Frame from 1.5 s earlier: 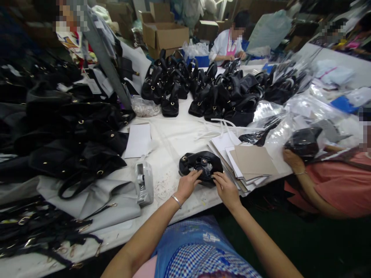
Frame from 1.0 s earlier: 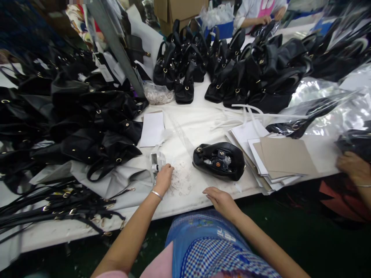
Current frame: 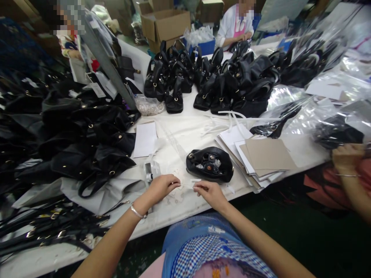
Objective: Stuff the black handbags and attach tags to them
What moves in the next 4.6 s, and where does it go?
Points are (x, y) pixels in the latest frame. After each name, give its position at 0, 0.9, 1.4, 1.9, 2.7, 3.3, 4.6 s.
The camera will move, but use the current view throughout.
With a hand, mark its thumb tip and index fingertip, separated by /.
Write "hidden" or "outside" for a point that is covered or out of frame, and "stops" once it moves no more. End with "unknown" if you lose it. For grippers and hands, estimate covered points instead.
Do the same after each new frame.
black handbag: (209, 164) (211, 166) (211, 176) (209, 175) (208, 174) (207, 176) (209, 173)
white hang tag with string: (195, 183) (211, 179) (208, 189) (196, 186) (194, 183) (205, 193) (203, 192)
left hand: (182, 185)/(182, 186) (216, 161)/(215, 154) (200, 170)/(202, 166) (193, 183)/(194, 180) (192, 182)/(193, 181) (187, 181)/(189, 182) (199, 187)/(201, 187)
right hand: (193, 188)/(192, 189) (214, 178)/(211, 177) (212, 192)/(208, 190) (201, 186)/(196, 184) (196, 183)/(193, 181) (205, 197)/(200, 189) (206, 189)/(206, 184)

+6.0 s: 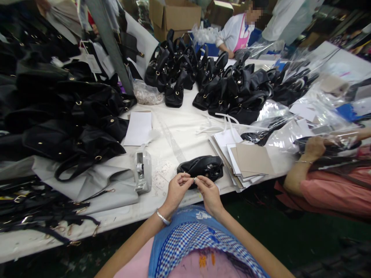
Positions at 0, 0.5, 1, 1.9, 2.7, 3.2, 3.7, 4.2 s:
black handbag: (201, 169) (201, 169) (201, 169) (203, 171) (203, 169) (206, 169) stops
white hang tag with string: (194, 182) (192, 180) (192, 181) (183, 193) (204, 180) (209, 182) hidden hidden
left hand: (193, 179)/(190, 176) (193, 180)/(192, 174) (194, 179)/(188, 169) (182, 184)/(181, 179) (200, 191)/(198, 181) (203, 186)/(210, 174) (210, 172)/(207, 171) (213, 176)/(211, 179)
right hand: (197, 180)/(197, 177) (195, 180)/(194, 178) (197, 179)/(193, 177) (205, 190)/(202, 183) (214, 183)/(211, 171) (215, 183)/(212, 178) (217, 188)/(210, 184) (219, 188)/(214, 184)

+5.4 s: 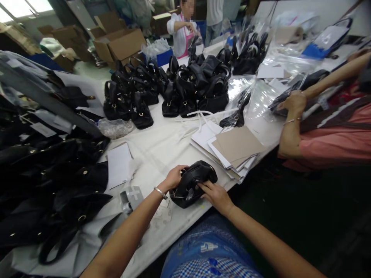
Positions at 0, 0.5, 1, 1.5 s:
left hand: (190, 178)/(190, 169) (190, 181)/(192, 178) (190, 186)/(191, 181) (188, 187)/(193, 180)
right hand: (203, 195)/(198, 183) (199, 188)/(196, 189) (202, 194)/(196, 190) (199, 193)/(195, 186)

